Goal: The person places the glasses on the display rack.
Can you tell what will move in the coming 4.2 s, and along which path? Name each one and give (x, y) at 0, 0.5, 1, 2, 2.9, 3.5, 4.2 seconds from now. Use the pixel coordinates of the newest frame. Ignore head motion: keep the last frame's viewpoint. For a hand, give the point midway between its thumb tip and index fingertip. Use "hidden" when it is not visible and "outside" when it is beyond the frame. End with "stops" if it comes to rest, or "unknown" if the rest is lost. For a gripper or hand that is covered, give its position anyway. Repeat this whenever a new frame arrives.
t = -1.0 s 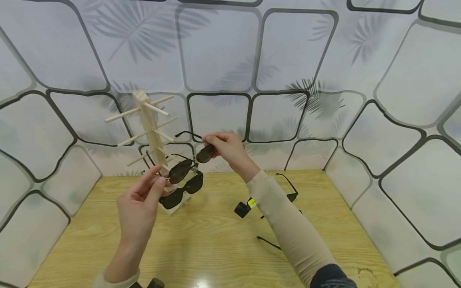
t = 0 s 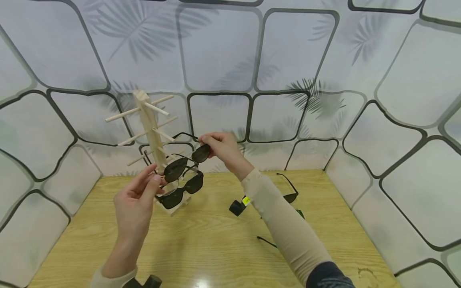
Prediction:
thin metal-framed sunglasses: (189, 160) (186, 160) (183, 159) (177, 159) stops
left hand: (158, 169) (155, 169) (153, 168) (147, 166) (147, 167) (147, 167) (146, 175)
right hand: (200, 138) (198, 139) (195, 137) (190, 138) (190, 140) (189, 140) (199, 139)

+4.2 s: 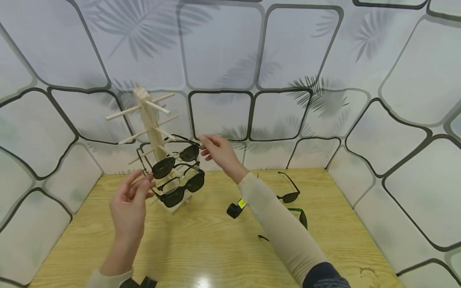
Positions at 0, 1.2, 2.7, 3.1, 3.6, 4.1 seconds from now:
green sunglasses with blue lenses: (304, 222) (304, 222) (304, 222) (304, 222) (303, 232) (300, 230)
left hand: (147, 174) (230, 222) (284, 256) (291, 256) (296, 255) (289, 250)
right hand: (200, 138) (245, 171) (292, 192) (293, 200) (293, 204) (293, 205)

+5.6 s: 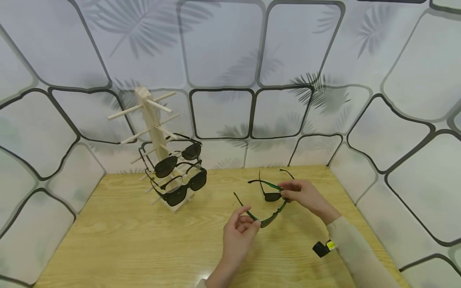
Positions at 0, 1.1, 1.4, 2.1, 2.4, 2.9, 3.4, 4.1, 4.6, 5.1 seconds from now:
green sunglasses with blue lenses: (274, 214) (260, 192) (258, 188) (255, 178) (252, 174) (247, 167) (239, 162) (225, 154) (213, 148) (200, 144)
left hand: (256, 214) (234, 193) (231, 189) (225, 177) (222, 173) (214, 166) (204, 162) (188, 155) (174, 149) (161, 143)
right hand: (279, 188) (268, 168) (265, 164) (262, 153) (260, 148) (253, 141) (245, 134) (231, 127) (220, 122) (209, 118)

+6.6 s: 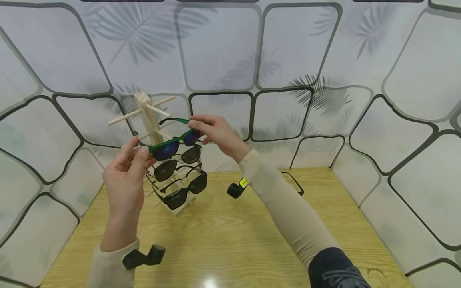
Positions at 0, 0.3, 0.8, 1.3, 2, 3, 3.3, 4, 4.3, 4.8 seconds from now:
left hand: (143, 142) (140, 141) (137, 140) (135, 140) (135, 141) (137, 161) (161, 176) (230, 194) (249, 197) (263, 195)
right hand: (191, 121) (189, 121) (186, 121) (183, 121) (184, 121) (206, 126) (226, 132) (268, 156) (285, 166) (300, 175)

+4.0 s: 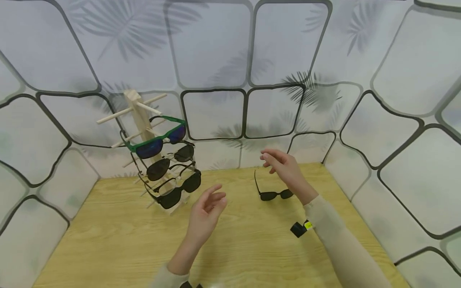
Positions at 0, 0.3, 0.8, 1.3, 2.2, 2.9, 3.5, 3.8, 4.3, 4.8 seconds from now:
black plastic sunglasses: (278, 194) (278, 194) (278, 194) (278, 194) (277, 190) (276, 189) (272, 183) (266, 178) (258, 168) (253, 158)
left hand: (224, 192) (243, 194) (257, 192) (262, 191) (265, 192) (263, 190) (258, 182) (253, 175) (248, 166) (242, 154)
right hand: (262, 153) (279, 163) (294, 172) (297, 177) (294, 182) (291, 182) (289, 174) (286, 169) (284, 159) (281, 144)

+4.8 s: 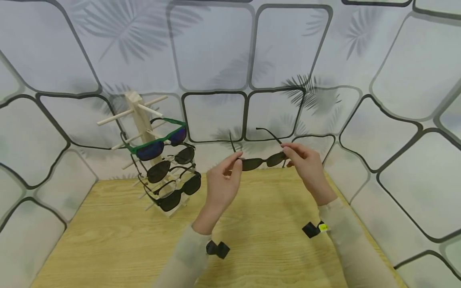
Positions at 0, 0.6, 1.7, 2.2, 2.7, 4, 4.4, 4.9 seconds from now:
black plastic sunglasses: (264, 162) (255, 150) (233, 132) (214, 126) (193, 124) (164, 117) (161, 116) (159, 114)
left hand: (242, 156) (229, 147) (201, 128) (179, 123) (156, 119) (124, 113) (121, 112) (119, 109)
right hand: (282, 147) (273, 134) (252, 112) (234, 105) (214, 101) (182, 95) (179, 95) (177, 93)

